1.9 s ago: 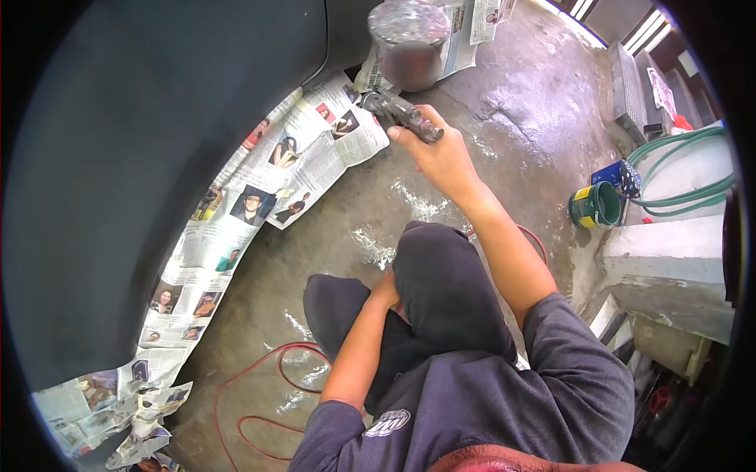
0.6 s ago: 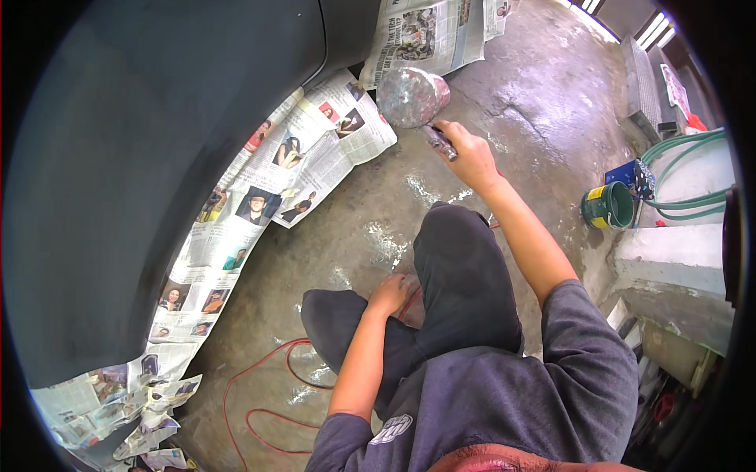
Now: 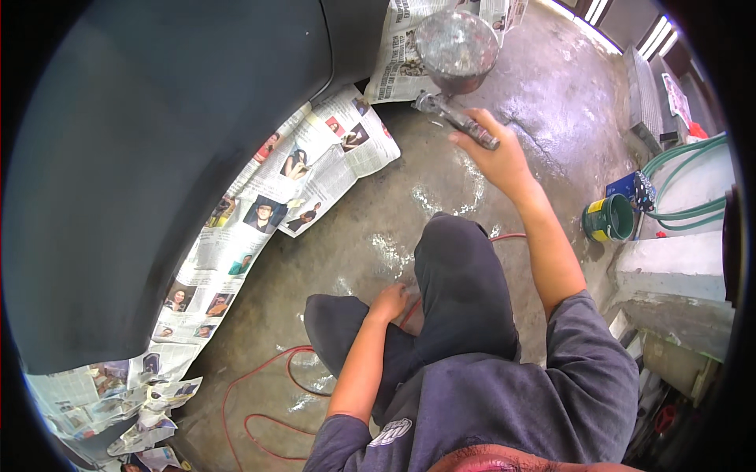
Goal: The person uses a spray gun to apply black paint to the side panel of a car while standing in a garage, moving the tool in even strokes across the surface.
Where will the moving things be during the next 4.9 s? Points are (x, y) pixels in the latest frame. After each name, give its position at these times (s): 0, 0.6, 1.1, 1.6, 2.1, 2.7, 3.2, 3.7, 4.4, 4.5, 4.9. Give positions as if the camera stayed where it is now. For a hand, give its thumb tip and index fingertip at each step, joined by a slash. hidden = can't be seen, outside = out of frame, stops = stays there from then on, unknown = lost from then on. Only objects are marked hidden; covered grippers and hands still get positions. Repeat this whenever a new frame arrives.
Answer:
metal paint spray gun with cup and attached red hose: (454, 85) (496, 28) (392, 106) (324, 181) (409, 150) (317, 197) (425, 118) (315, 164) (317, 142) (311, 142) (458, 75)
left hand: (408, 292)/(403, 286) (408, 284)/(402, 278) (413, 277)/(409, 272) (423, 304)/(425, 299) (418, 297)/(422, 293) (422, 290)/(428, 285) (417, 293)/(421, 291) (419, 288)/(423, 285) (374, 247)/(382, 225) (369, 250)/(376, 228) (440, 202)/(450, 187)
right hand: (452, 138)/(463, 114) (484, 82)/(497, 61) (374, 146)/(382, 125) (316, 230)/(323, 208) (379, 195)/(390, 184) (313, 257)/(321, 232) (390, 169)/(403, 160) (307, 234)/(317, 209) (309, 214)/(320, 186) (303, 222)/(311, 192) (408, 131)/(421, 121)

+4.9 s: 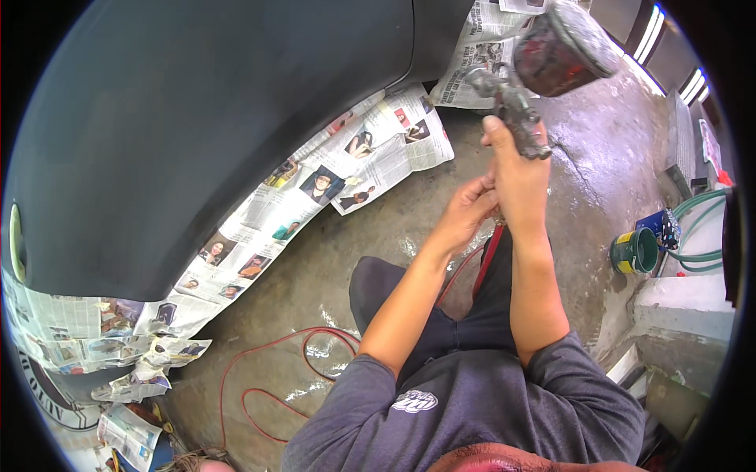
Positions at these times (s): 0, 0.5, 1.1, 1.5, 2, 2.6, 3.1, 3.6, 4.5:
metal paint spray gun with cup and attached red hose: (529, 83) (404, 94) (528, 68) (412, 78) (518, 38) outside outside hidden hidden
left hand: (497, 191)/(506, 180) (434, 210)/(440, 183) (448, 246)/(452, 244) (451, 262)/(447, 258) (457, 284)/(454, 281) (408, 410)/(394, 395) outside/(369, 441) (350, 450)/(329, 414) (260, 402)/(266, 384)
right hand: (488, 118)/(496, 114) (382, 157)/(393, 134) (486, 100)/(495, 101) (390, 139)/(402, 125) (473, 80)/(483, 82) outside/(496, 1) outside unknown

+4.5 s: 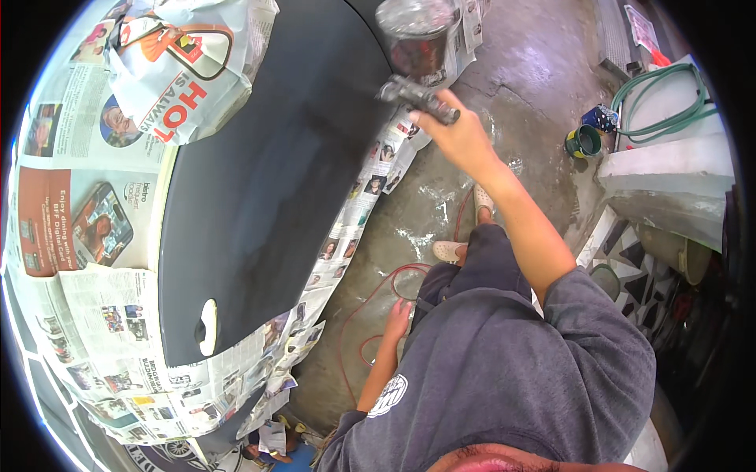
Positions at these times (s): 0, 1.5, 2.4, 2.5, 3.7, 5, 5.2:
metal paint spray gun with cup and attached red hose: (418, 73) (367, 37) outside outside (400, 39) (406, 154) (398, 164)
left hand: (409, 302)/(403, 297) (420, 313)/(414, 312) (447, 311)/(440, 312) (448, 309)/(441, 310) (465, 304)/(459, 305) (418, 285)/(421, 273) (413, 296)/(416, 284)
right hand: (411, 118)/(428, 106) (376, 74)/(392, 70) (359, 15)/(369, 21) (355, 11)/(366, 17) (409, 90)/(411, 82) (393, 196)/(403, 187) (387, 207)/(398, 193)

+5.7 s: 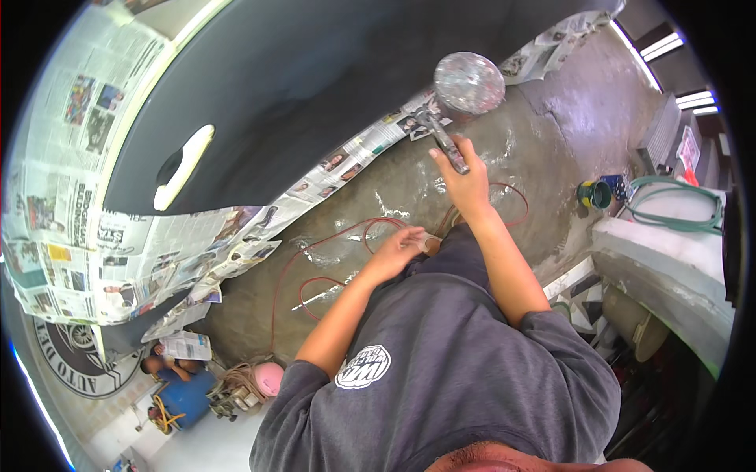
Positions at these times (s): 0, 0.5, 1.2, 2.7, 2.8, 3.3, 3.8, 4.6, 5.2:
metal paint spray gun with cup and attached red hose: (454, 111) (392, 131) (407, 100) (500, 56) (532, 57) (476, 98) (502, 105) (481, 110) (441, 133)
left hand: (423, 247)/(427, 235) (426, 283)/(438, 270) (423, 281)/(428, 276) (423, 294)/(436, 267) (419, 295)/(432, 267) (412, 292)/(421, 267) (381, 262)/(380, 252) (346, 279)/(349, 282) (348, 280)/(350, 283)
right hand: (433, 153)/(446, 140) (388, 176)/(401, 159) (394, 155)/(405, 139) (471, 92)/(478, 87) (498, 85)/(504, 82) (456, 134)/(462, 127) (478, 133)/(486, 128) (462, 141)/(473, 134) (437, 164)/(449, 152)

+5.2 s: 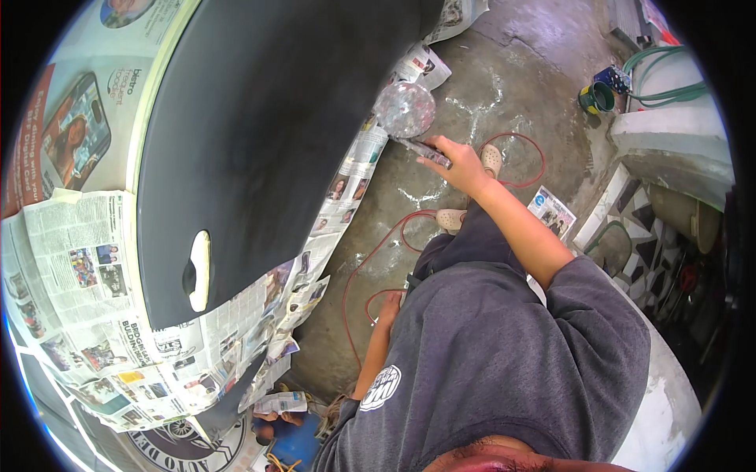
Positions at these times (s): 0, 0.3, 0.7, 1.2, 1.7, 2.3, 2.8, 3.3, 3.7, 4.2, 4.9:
metal paint spray gun with cup and attached red hose: (409, 127) (429, 93) (408, 135) (462, 65) (420, 126) (456, 69) (431, 54) (367, 82) (395, 105) (441, 110) (463, 122)
left hand: (400, 291)/(404, 293) (399, 287)/(403, 289) (404, 279)/(407, 281) (413, 278)/(415, 280) (410, 259)/(419, 259) (231, 293)/(245, 288) (244, 223)/(260, 221) (252, 192)/(226, 209) (219, 284)/(207, 289) (246, 238)/(245, 233) (204, 263)/(204, 238)
right hand: (420, 160)/(426, 142) (434, 135)/(443, 116) (418, 167)/(420, 146) (444, 118)/(454, 100) (438, 180)/(430, 153) (491, 124)/(479, 106) (479, 99)/(469, 87) (404, 133)/(395, 116) (420, 160)/(414, 143) (442, 181)/(428, 139) (458, 196)/(447, 149)

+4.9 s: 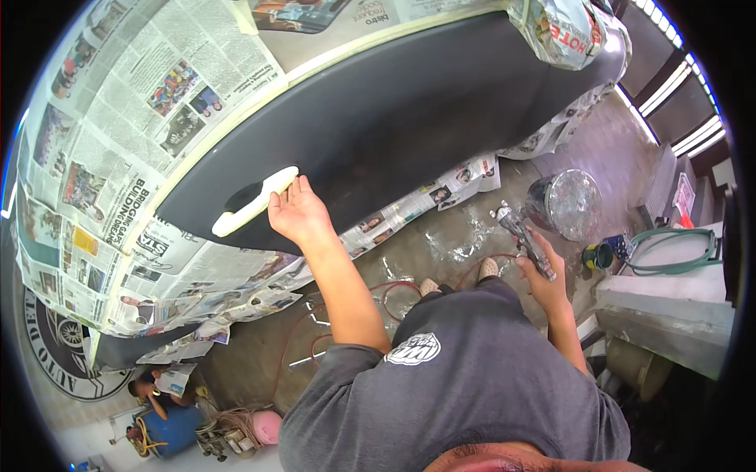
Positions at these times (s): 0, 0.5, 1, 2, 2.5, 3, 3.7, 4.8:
metal paint spray gun with cup and attached red hose: (543, 219) (532, 217) (531, 218) (533, 214) (534, 219) (607, 175) (653, 119) (647, 104)
left hand: (268, 195)/(276, 176) (284, 195)/(291, 178) (273, 95)/(273, 92) (185, 172)/(171, 179) (153, 198)/(146, 208) (476, 201)/(472, 200) (632, 171)/(631, 171) (640, 136)/(641, 138)
right hand: (516, 263)/(525, 231) (510, 262)/(517, 228) (511, 262)/(517, 229) (508, 256)/(514, 224) (518, 255)/(526, 227) (598, 206)/(598, 191) (650, 137)/(645, 129) (644, 109)/(641, 111)

